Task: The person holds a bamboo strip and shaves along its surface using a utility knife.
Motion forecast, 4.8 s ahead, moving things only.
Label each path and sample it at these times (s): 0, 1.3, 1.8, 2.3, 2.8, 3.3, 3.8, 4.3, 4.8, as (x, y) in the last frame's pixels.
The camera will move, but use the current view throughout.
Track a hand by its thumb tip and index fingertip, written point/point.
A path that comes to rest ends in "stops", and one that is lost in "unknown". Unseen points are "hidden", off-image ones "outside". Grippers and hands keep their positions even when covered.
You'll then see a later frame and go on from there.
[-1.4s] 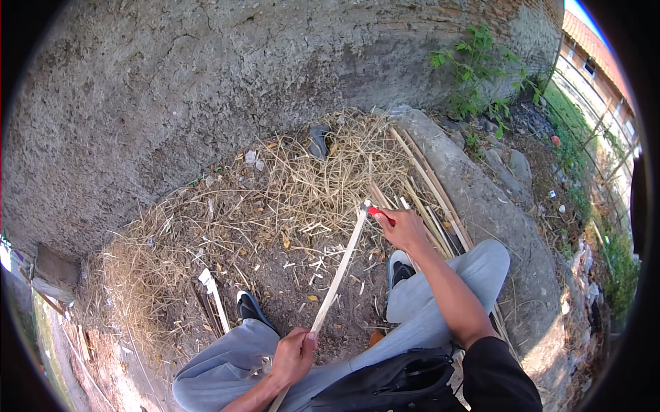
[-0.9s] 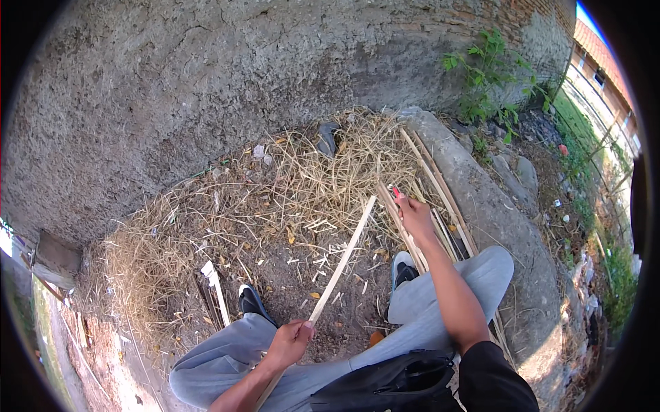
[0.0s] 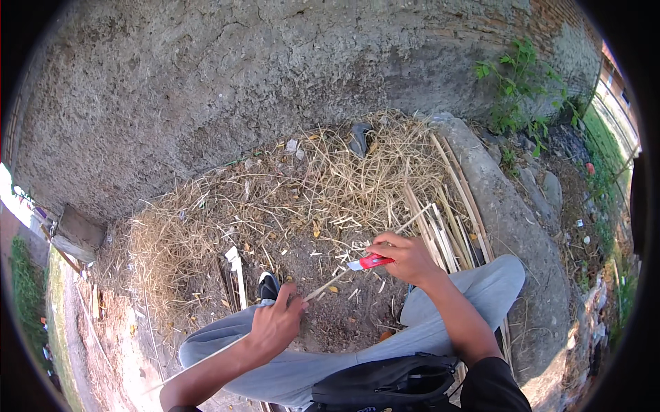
long pale bamboo strip: (312, 295) (303, 95) (460, 88) (456, 102) (366, 104) (356, 144) (359, 175) (384, 192) (403, 173)
red utility knife: (372, 262) (435, 213) (470, 203) (464, 212) (411, 248) (398, 237) (377, 242) (417, 219) (415, 222)
left hand: (302, 307)/(297, 305) (220, 245)/(209, 222) (342, 271)/(338, 259) (337, 271)/(350, 250) (350, 275)/(343, 251) (373, 294)/(375, 284) (351, 303)/(353, 294) (348, 308)/(352, 299) (343, 309)/(342, 300)
right hand: (382, 258)/(368, 251) (418, 212)/(423, 217) (454, 196)/(452, 197) (448, 202)/(446, 204) (386, 244)/(388, 246) (370, 244)/(370, 240) (386, 248)/(378, 232) (410, 227)/(410, 225) (393, 218)/(392, 212)

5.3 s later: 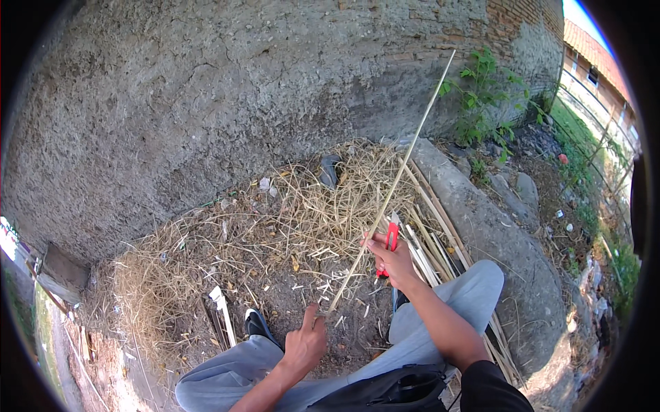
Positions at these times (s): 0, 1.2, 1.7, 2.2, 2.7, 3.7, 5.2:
long pale bamboo strip: (393, 186) (407, 182) (408, 191) (366, 232) (341, 248) (345, 270) (318, 263)
red utility knife: (390, 243) (396, 244) (398, 244) (381, 260) (362, 255) (372, 259) (327, 289)
left hand: (322, 332)/(320, 323) (318, 329)/(318, 317) (328, 322)/(321, 310) (339, 305)/(337, 300) (324, 311)/(332, 313) (328, 328)/(337, 328) (303, 316)/(311, 320)
right hand: (370, 242)/(365, 235) (373, 242)/(371, 235) (370, 246)/(371, 241) (350, 266)/(350, 265) (365, 261)/(366, 253) (348, 263)/(348, 262) (334, 295)/(332, 283)

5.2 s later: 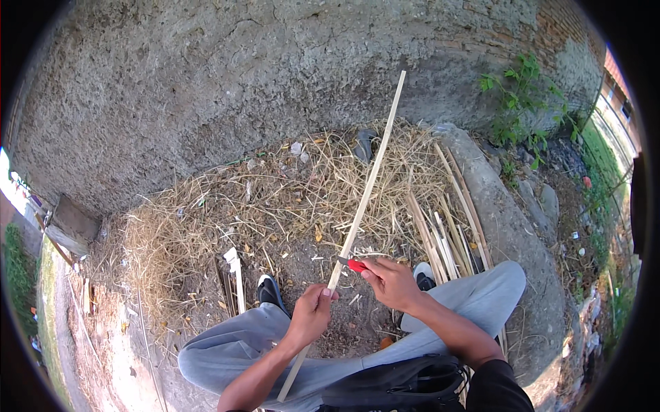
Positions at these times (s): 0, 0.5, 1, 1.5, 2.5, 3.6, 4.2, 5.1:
long pale bamboo strip: (351, 237) (355, 246) (392, 260) (351, 239) (356, 246) (358, 246) (358, 223) (389, 244)
red utility knife: (358, 266) (364, 262) (435, 213) (371, 268) (363, 276) (372, 251) (472, 199) (413, 234)
left hand: (327, 291)/(334, 296) (335, 298)/(335, 303) (347, 322)/(347, 330) (332, 295)/(338, 304) (339, 302)/(338, 307) (337, 310)/(336, 314) (321, 317)/(319, 326) (353, 308)/(348, 295)
right hand: (364, 273)/(363, 259) (364, 269)/(369, 258) (430, 214)/(433, 210) (370, 276)/(376, 266) (365, 282)/(371, 269) (371, 257)/(379, 247) (473, 199)/(466, 207) (392, 233)/(387, 237)

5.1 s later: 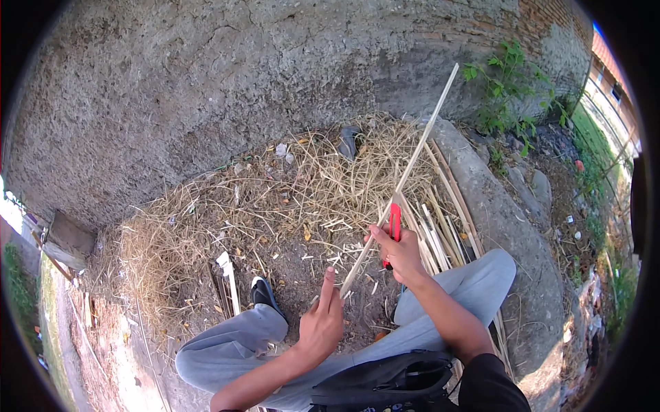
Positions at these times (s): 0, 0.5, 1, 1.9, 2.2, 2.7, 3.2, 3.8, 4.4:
long pale bamboo strip: (371, 239) (373, 245) (359, 238) (334, 239) (332, 238) (339, 243) (374, 250) (340, 241) (348, 236)
red utility knife: (395, 228) (398, 229) (374, 232) (343, 271) (341, 269) (355, 244) (413, 203) (375, 230) (366, 236)
left hand: (340, 304)/(334, 292) (347, 302)/(335, 279) (338, 286)/(347, 290) (324, 283)/(334, 288) (323, 286)/(332, 292) (326, 297)/(333, 304) (327, 315)/(332, 322) (316, 299)/(323, 308) (321, 302)/(327, 310)
right hand: (374, 229)/(370, 232) (376, 231)/(377, 241) (369, 238)/(371, 231) (345, 277)/(347, 268) (344, 276)/(346, 266) (356, 251)/(361, 241) (401, 210)/(404, 209) (376, 238)/(378, 223) (372, 246)/(372, 231)

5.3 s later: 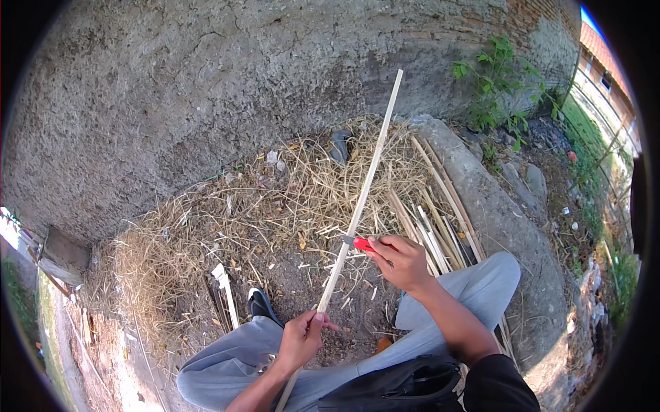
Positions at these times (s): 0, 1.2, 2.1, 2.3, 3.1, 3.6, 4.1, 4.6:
long pale bamboo strip: (345, 247) (350, 257) (342, 252) (340, 251) (340, 253) (336, 257) (342, 252) (334, 254)
red utility knife: (364, 244) (364, 246) (370, 244) (365, 251) (356, 255) (352, 253) (360, 256) (346, 279)
right hand: (371, 254)/(370, 241) (369, 256)/(369, 240) (373, 251)/(374, 238) (368, 257)/(368, 244) (358, 262)/(362, 250) (353, 259)/(359, 250) (358, 263)/(364, 257) (346, 284)/(352, 280)

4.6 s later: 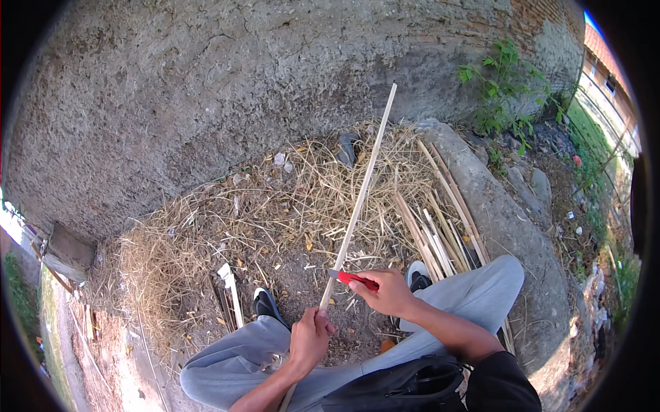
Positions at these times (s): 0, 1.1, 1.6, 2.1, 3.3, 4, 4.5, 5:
long pale bamboo strip: (341, 254) (329, 246) (330, 248) (329, 246) (354, 249) (349, 246) (350, 247) (346, 253)
red utility knife: (353, 279) (340, 294) (341, 292) (340, 289) (367, 263) (364, 262) (363, 250) (363, 250)
left hand: (323, 310)/(324, 313) (319, 302)/(330, 308) (320, 302)/(331, 311) (317, 301)/(329, 312) (330, 312)/(338, 322) (328, 315)/(335, 321) (332, 319)/(334, 324) (327, 314)/(327, 321)
right hand: (353, 284)/(358, 280) (345, 301)/(349, 290) (345, 299)/(350, 286) (344, 295)/(348, 284) (369, 270)/(375, 262) (365, 270)/(370, 259) (367, 258)/(375, 247) (364, 257)/(371, 247)

